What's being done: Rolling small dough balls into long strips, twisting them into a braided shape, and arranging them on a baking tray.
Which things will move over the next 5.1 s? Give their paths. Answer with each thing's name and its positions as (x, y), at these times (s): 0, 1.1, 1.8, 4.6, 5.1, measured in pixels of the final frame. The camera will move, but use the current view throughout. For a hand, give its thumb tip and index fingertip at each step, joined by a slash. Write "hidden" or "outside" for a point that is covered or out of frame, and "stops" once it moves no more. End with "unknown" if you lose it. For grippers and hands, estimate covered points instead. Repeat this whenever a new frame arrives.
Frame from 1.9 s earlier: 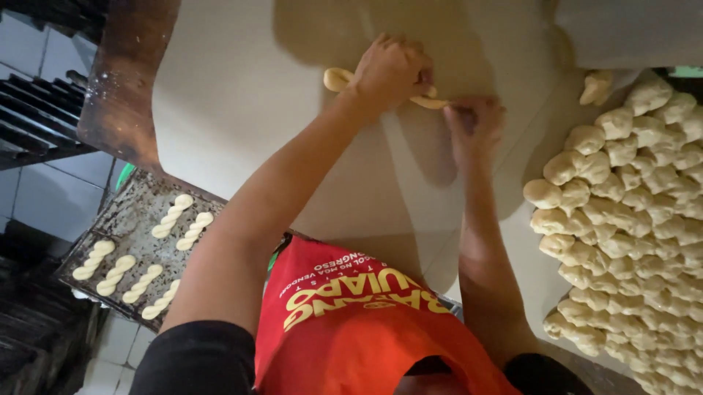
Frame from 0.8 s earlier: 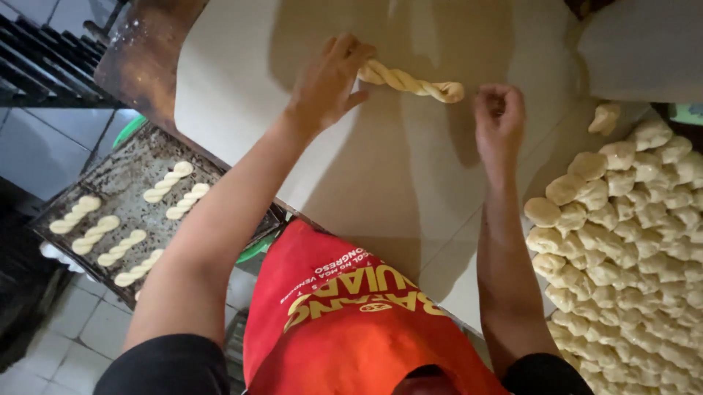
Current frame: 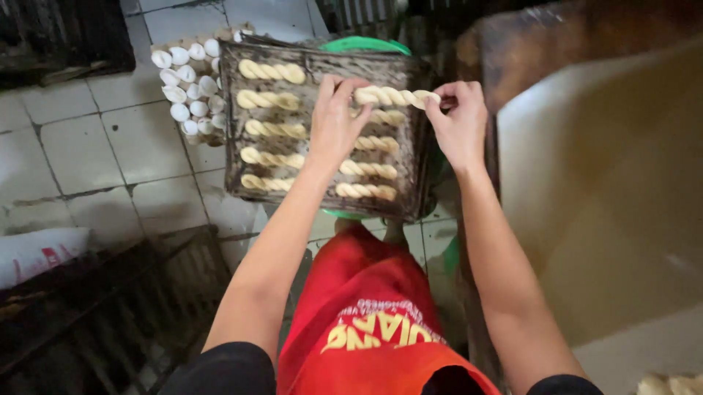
twisted dough piece: (395, 98) (377, 81) (235, 160) outside hidden
metal baking tray with dough twists: (324, 129) (327, 140) (204, 233) outside outside
left hand: (368, 109)/(366, 87) (306, 308)/(301, 299) (252, 361)/(258, 361) unknown
right hand: (432, 98)/(440, 95) (411, 178)/(424, 165) (310, 279)/(292, 247) outside (45, 356)/(56, 353)

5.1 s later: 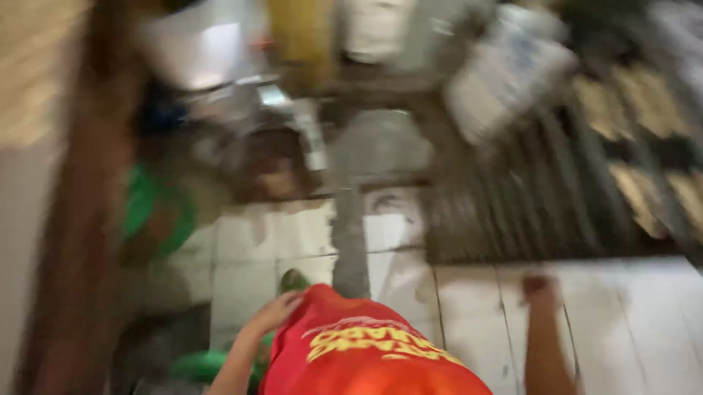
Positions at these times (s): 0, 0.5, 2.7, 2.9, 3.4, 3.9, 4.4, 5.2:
left hand: (304, 296)/(306, 296) (195, 340)/(212, 331) outside outside/(29, 384) outside outside/(25, 291) outside/(24, 299) outside/(27, 366)
right hand: (528, 276)/(522, 271) (350, 226)/(371, 220) unknown

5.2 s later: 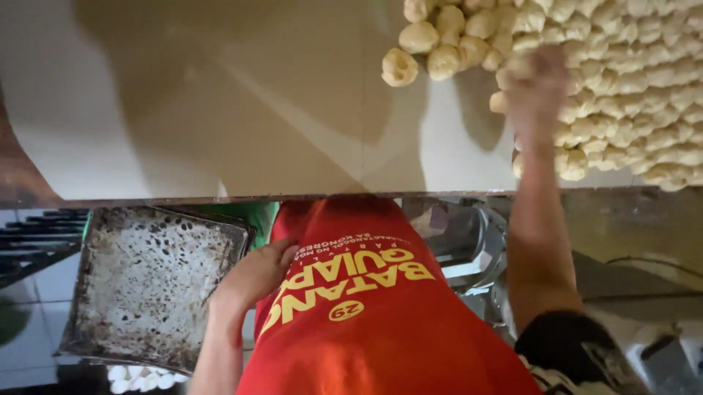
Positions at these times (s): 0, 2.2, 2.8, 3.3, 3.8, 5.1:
dough piece for a long strip: hidden hidden hidden hidden (541, 89) (244, 102)
small dough ball: hidden (547, 138) (514, 148) stops
small dough ball: hidden (549, 114) (549, 114) (550, 149) (441, 120) (441, 120)
small dough ball: (505, 101) (478, 124) stops
left hand: (298, 245)/(297, 244) (337, 209)/(338, 199) (349, 204)/(346, 197) (369, 208)/(363, 197) (356, 230)/(350, 222) (231, 260)/(236, 240)
right hand: (523, 66)/(543, 54) (494, 155)/(518, 147) (514, 149)/(544, 144) (523, 157)/(569, 155) (534, 95)/(549, 87) (229, 142)/(238, 85)

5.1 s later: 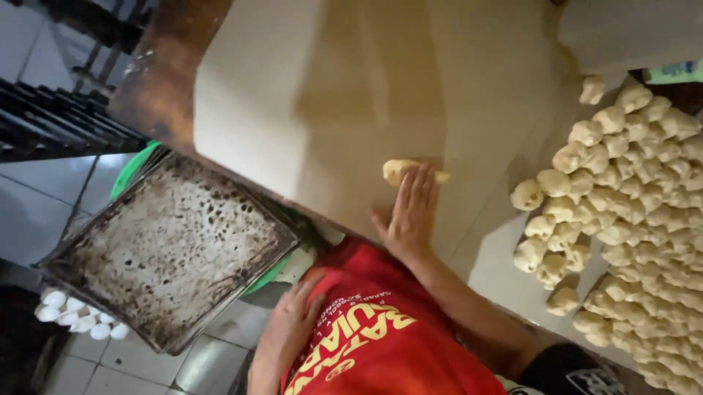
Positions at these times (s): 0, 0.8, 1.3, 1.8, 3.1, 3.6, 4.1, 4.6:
dough piece for a long strip: (413, 172) (408, 151) (378, 92) (376, 94) (371, 177) (373, 128) (367, 85) (366, 130)
left hand: (322, 295)/(324, 272) (351, 264)/(352, 241) (400, 169)/(383, 115) (373, 55)/(373, 64) (378, 215)/(392, 190) (324, 108)/(302, 76) (335, 86)/(331, 55) (349, 74)/(348, 72)
right hand: (376, 193)/(417, 157) (435, 142)/(442, 126) (329, 50)/(377, 25) (362, 107)/(384, 59) (368, 231)/(395, 189) (422, 132)/(436, 118) (374, 99)/(403, 62) (397, 84)/(400, 75)

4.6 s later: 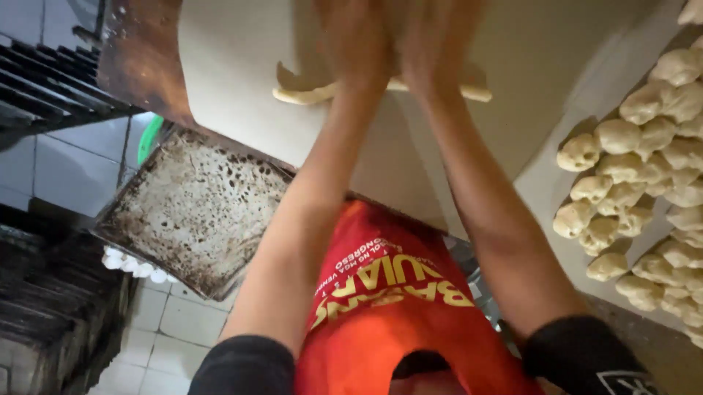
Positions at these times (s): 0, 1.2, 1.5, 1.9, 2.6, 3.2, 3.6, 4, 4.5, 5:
dough piece for a long strip: (387, 84) (389, 126) (377, 148) (377, 75) (382, 135) (382, 74) (407, 78) (384, 136) (375, 134) (378, 152)
left hand: (365, 11)/(363, 8) (299, 103)/(280, 54) (368, 186)/(375, 160) (334, 82)/(306, 47) (357, 178)/(378, 140) (300, 61)/(278, 15) (304, 66)/(284, 10) (344, 72)/(350, 46) (332, 105)/(323, 66) (293, 129)/(279, 91)
right hand: (424, 21)/(428, 8) (467, 137)/(496, 107) (368, 221)/(388, 172) (376, 120)/(423, 66) (373, 206)/(395, 153) (457, 83)/(517, 53) (507, 93)/(538, 58) (450, 118)/(457, 108) (395, 106)/(439, 71) (432, 166)/(475, 127)

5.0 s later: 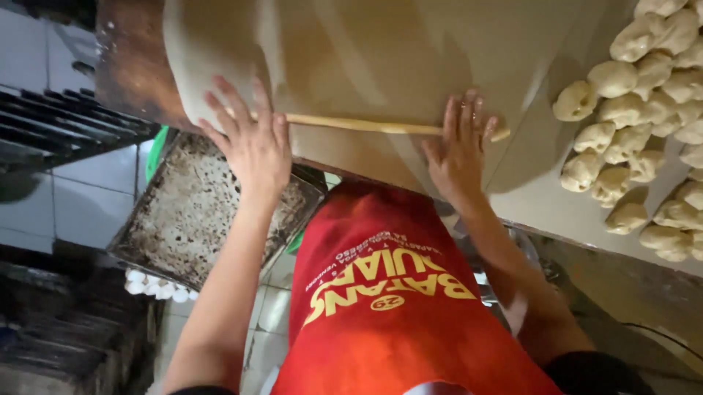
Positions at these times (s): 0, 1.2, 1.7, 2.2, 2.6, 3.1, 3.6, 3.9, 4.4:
dough piece for a long strip: (371, 126) (371, 132) (375, 123) (365, 72) (383, 88) (479, 95) (373, 94) (361, 94) (370, 24)
left hand: (285, 113)/(267, 77) (277, 95)/(249, 54) (343, 149)/(336, 116) (305, 71)/(289, 30) (273, 66)/(246, 41) (423, 113)/(430, 82) (351, 98)/(340, 103) (332, 88)/(310, 89) outside
right hand: (426, 129)/(464, 85) (449, 154)/(480, 119) (398, 195)/(420, 155) (416, 74)/(453, 35) (484, 68)/(530, 22) (605, 80)/(611, 65) (467, 60)/(478, 56) (415, 86)/(419, 51) outside

